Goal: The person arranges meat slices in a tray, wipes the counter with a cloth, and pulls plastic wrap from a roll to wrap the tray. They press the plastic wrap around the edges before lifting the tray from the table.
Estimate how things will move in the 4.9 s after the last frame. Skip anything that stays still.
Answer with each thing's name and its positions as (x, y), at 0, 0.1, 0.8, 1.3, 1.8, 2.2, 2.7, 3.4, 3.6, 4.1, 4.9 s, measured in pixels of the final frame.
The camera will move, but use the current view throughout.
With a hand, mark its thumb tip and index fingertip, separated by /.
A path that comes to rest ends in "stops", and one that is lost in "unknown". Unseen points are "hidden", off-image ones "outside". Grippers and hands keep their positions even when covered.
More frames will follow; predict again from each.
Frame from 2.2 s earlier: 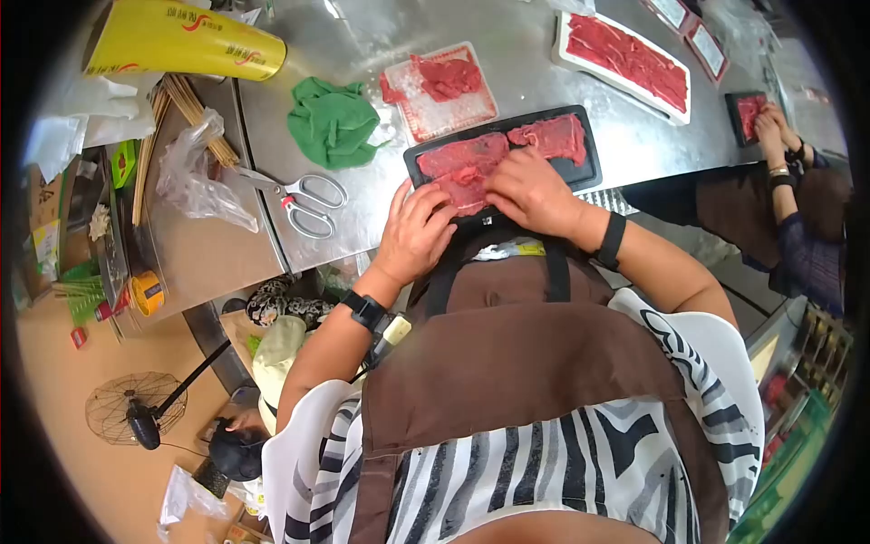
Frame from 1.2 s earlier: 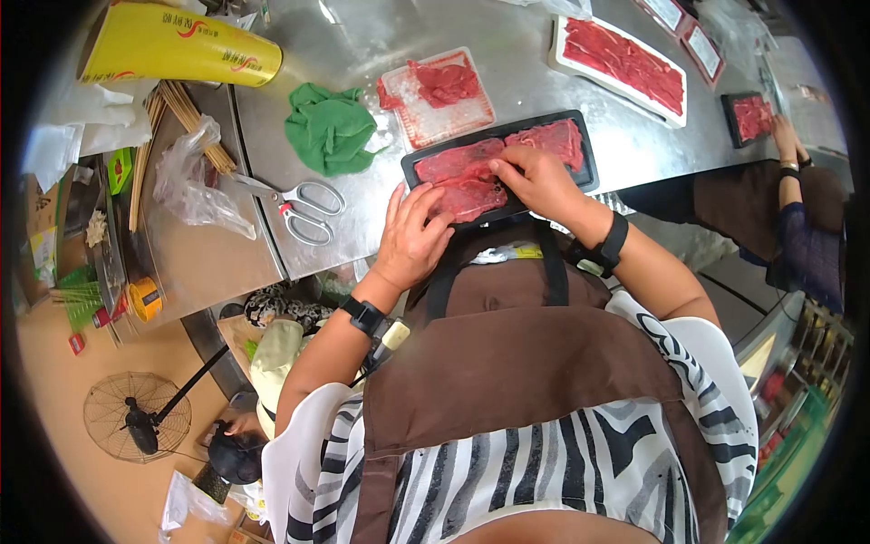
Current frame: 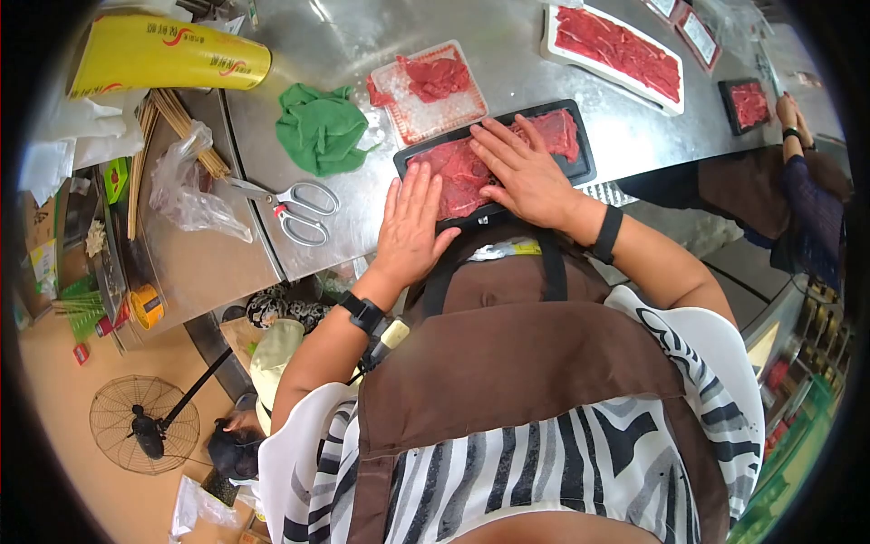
broad red meat slice: (461, 193) (454, 194) (439, 202) (464, 193) stops
large red meat slice: (438, 78) (438, 78) (438, 78) (438, 78) (438, 78) (438, 78) (438, 78) (438, 78) (438, 78) (438, 78) (417, 70)
left hand: (451, 230)/(440, 178) (436, 228)/(423, 187) (431, 238)/(432, 209) (430, 240)/(433, 209) (438, 239)/(446, 215) (433, 225)/(432, 189) (430, 203)/(424, 172) (425, 206)/(429, 177) (437, 213)/(445, 191) (430, 184)/(433, 161) (426, 73)/(402, 49)
right hand: (487, 190)/(475, 150) (494, 197)/(483, 160) (453, 220)/(428, 192) (477, 191)/(449, 175) (486, 227)/(466, 207) (470, 222)/(449, 187) (452, 207)/(434, 172) (527, 179)/(510, 155) (519, 216)/(503, 195) (473, 87)/(469, 63) (419, 53)/(422, 51)

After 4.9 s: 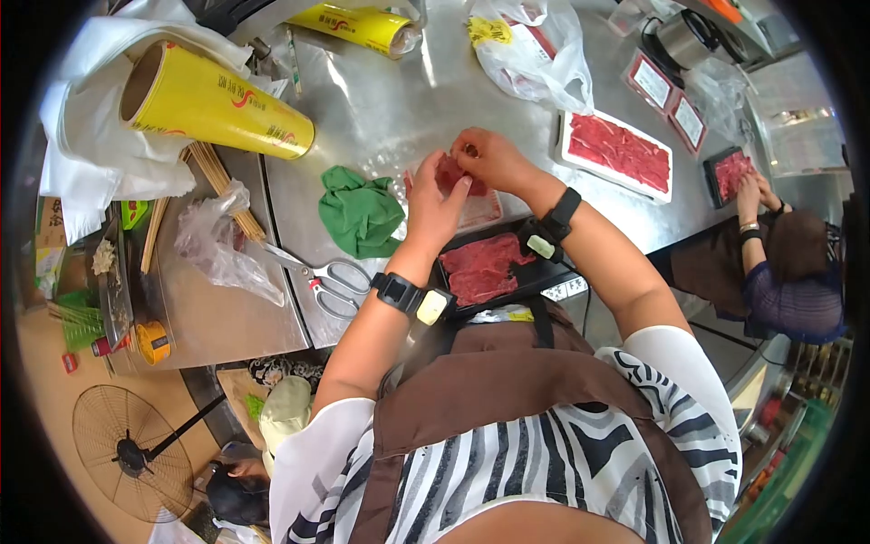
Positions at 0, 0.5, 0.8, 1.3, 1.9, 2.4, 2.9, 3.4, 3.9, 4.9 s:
large red meat slice: (453, 173) (458, 179) (458, 168) (477, 154) (483, 177) (498, 176) (493, 205) (526, 218) (552, 245) (559, 246)
left hand: (465, 181)/(445, 154) (456, 178)/(452, 164) (457, 171)/(451, 157) (459, 150)/(463, 153) (466, 177)/(469, 158) (484, 191)/(484, 185) (497, 173)/(503, 179) (521, 218)/(518, 212) (531, 250)/(531, 243) (536, 270)/(545, 268)
right hand: (458, 160)/(459, 156) (463, 176)/(454, 164) (460, 165)/(456, 163) (473, 133)/(468, 138) (477, 159)/(467, 150) (504, 149)/(498, 144) (499, 196)/(497, 180) (546, 203)/(540, 203) (575, 235)/(571, 232) (578, 267)/(578, 254)

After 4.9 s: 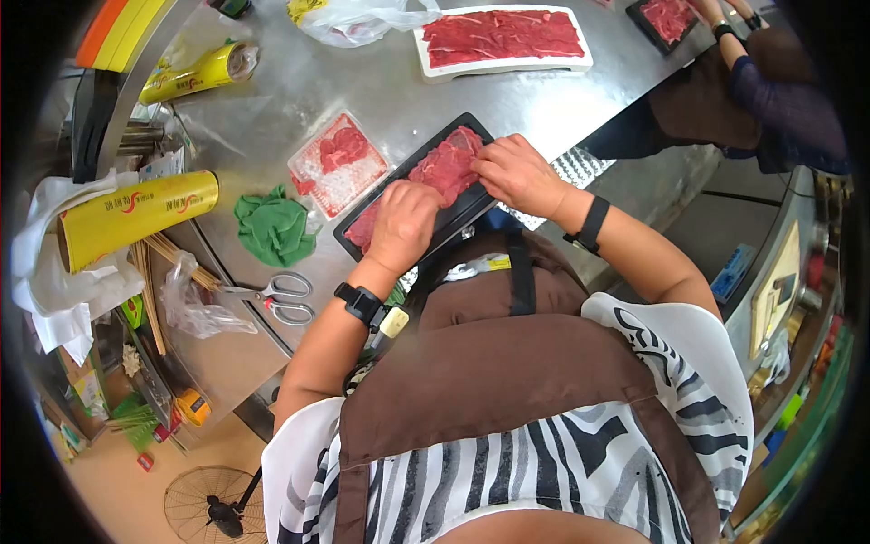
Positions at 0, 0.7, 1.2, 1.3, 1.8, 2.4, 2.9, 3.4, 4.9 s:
large red meat slice: (450, 170) (458, 156) (465, 168) (465, 168) (468, 167) (468, 164) (466, 171) (456, 190) (456, 190)
left hand: (433, 208)/(440, 202) (423, 163)/(432, 152) (446, 206)/(458, 200) (446, 209)/(458, 203) (459, 214)/(471, 192) (467, 217)/(477, 188) (454, 229)/(467, 200) (452, 233)/(466, 204) (430, 243)/(435, 215)
right hand: (489, 183)/(477, 169) (487, 145)/(476, 136) (513, 180)/(502, 174) (515, 183)/(502, 175) (525, 190)/(508, 176) (516, 193)/(501, 177) (523, 191)/(507, 180) (515, 179)/(508, 169) (460, 216)/(436, 199)

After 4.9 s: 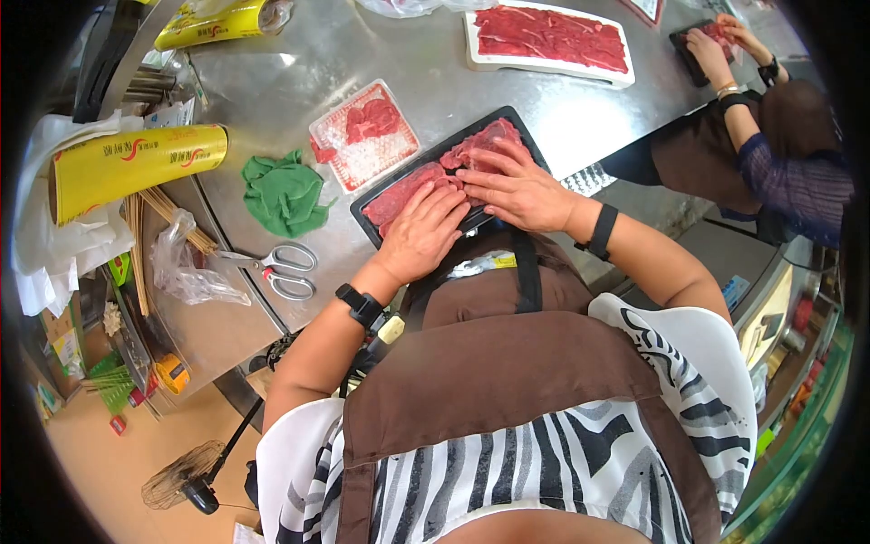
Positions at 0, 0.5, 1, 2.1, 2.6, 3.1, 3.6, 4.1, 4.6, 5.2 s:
ragged red meat slice: (372, 120) (372, 120) (372, 120) (345, 123) (344, 127) (349, 124) (369, 149) (375, 151) (453, 185) (453, 182)
left hand: (456, 233)/(467, 205) (395, 205)/(397, 185) (313, 177)/(298, 156) (332, 133)/(332, 115) (301, 121)/(331, 108) (307, 137)/(305, 126) (316, 145)/(309, 138) (332, 159)/(327, 146) (420, 185)/(422, 174) (443, 220)/(450, 204)
right hand: (491, 210)/(470, 189) (383, 142)/(372, 129) (319, 166)/(313, 157) (323, 120)/(326, 119) (328, 122)/(329, 124) (348, 126)/(347, 125) (372, 153)/(367, 152) (374, 130)/(369, 128) (461, 163)/(462, 153) (461, 176)/(459, 168)

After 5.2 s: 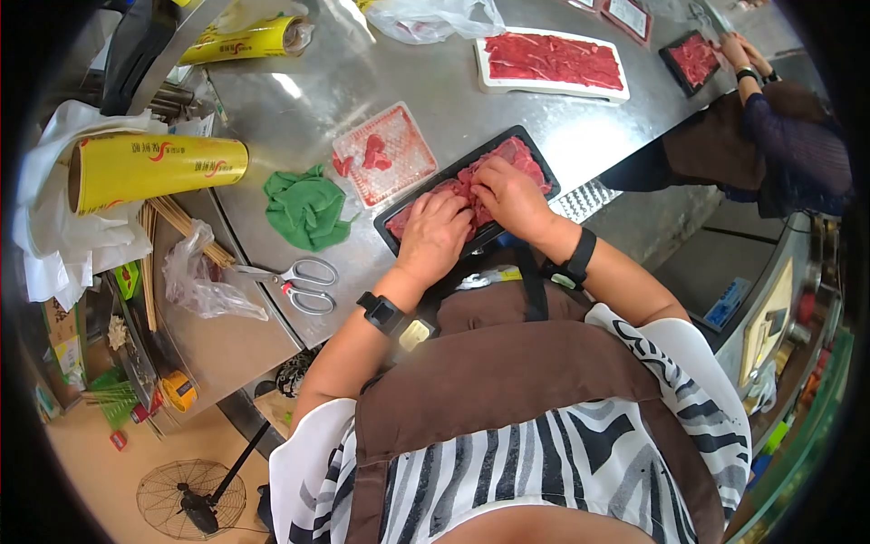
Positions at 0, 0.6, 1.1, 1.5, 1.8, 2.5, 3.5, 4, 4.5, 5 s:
ragged red meat slice: (470, 194) (477, 199) (470, 204) (472, 209) (476, 209) (477, 204) (459, 213) (476, 202) stops
left hand: (464, 228)/(471, 213) (467, 234)/(472, 220) (471, 244)/(478, 228) (459, 225)/(457, 198) (463, 230)/(467, 205) (463, 242)/(472, 228) (453, 249)/(455, 240) (455, 245)/(465, 215) (473, 243)/(474, 196) (476, 248)/(483, 204)
right hand: (479, 187)/(477, 180) (504, 210)/(499, 200) (467, 178)/(472, 175) (470, 177)/(462, 165) (471, 186)/(462, 176) (502, 211)/(504, 205) (471, 226)/(469, 215) (493, 236)/(484, 219) (495, 209)/(488, 179) (500, 215)/(486, 191)

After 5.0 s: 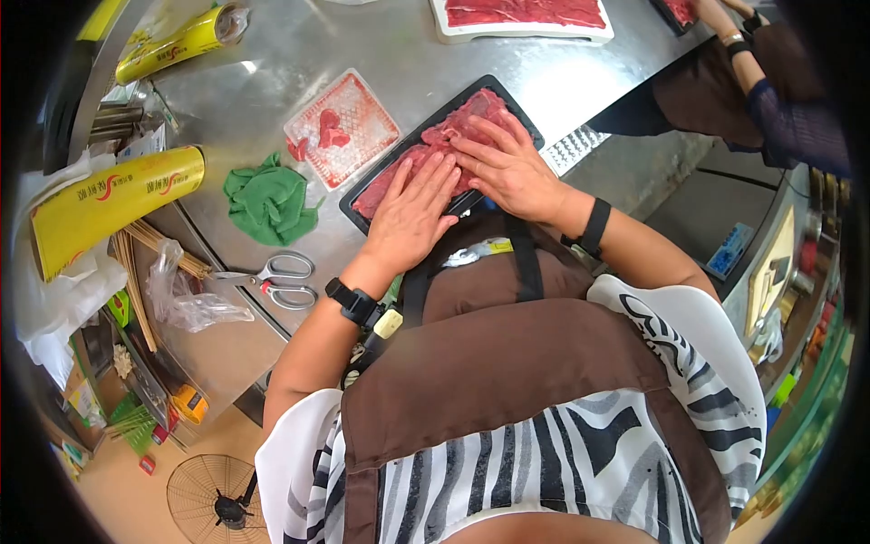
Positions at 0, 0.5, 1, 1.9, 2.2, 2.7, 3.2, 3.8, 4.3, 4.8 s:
small red meat slice: (332, 131) (332, 131) (332, 131) (332, 131) (332, 131) (331, 133) (365, 127) (377, 129) (396, 142) (411, 146)
left hand: (455, 220)/(457, 170) (450, 236)/(459, 193) (449, 235)/(449, 183) (446, 235)/(435, 179) (340, 149)/(322, 133) (315, 133)/(327, 125) (334, 125)/(351, 119) (352, 125)/(364, 117) (359, 134)/(360, 117) (383, 144)/(371, 117)
right hand: (478, 180)/(458, 155) (507, 216)/(488, 188) (490, 204)/(467, 173) (465, 194)/(450, 146) (420, 155)/(406, 129) (365, 134)/(352, 104) (371, 123)/(363, 116) (390, 122)/(383, 118) (407, 137)/(397, 127) (418, 137)/(410, 140)

